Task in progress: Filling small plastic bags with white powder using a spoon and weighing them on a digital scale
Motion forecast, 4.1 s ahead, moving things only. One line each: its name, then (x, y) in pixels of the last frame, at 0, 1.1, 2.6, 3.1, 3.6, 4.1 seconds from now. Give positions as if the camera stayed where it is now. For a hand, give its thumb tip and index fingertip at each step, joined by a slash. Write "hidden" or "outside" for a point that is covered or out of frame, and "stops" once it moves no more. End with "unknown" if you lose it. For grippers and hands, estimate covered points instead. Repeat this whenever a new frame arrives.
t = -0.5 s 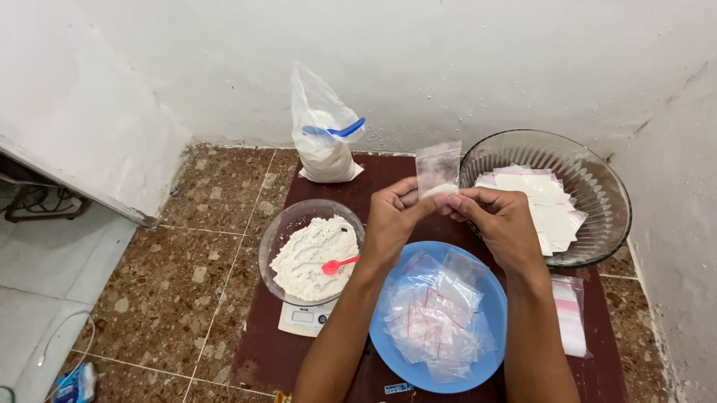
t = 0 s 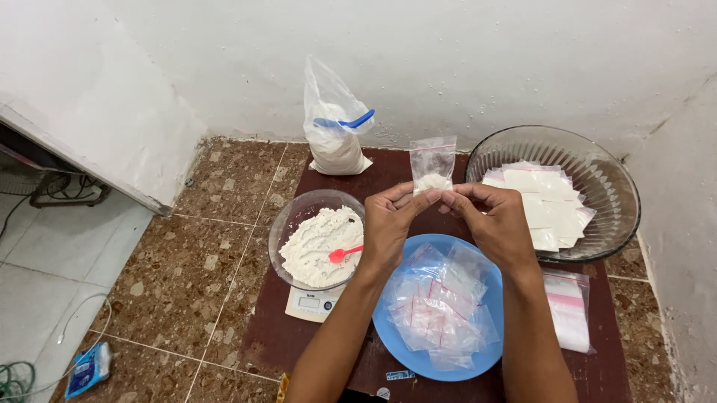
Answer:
small zip bag of white powder: (432, 167) (406, 210) (429, 282) (428, 296) (430, 304) (435, 305)
left hand: (440, 192)/(433, 177) (424, 237)/(418, 220) (452, 294)/(445, 283) (444, 293)/(442, 293) (420, 291)/(418, 279) (428, 300)/(421, 284)
right hand: (441, 194)/(439, 196) (411, 242)/(410, 247) (422, 317)/(421, 325) (430, 323)/(430, 336) (431, 334)/(433, 349) (422, 307)/(424, 292)

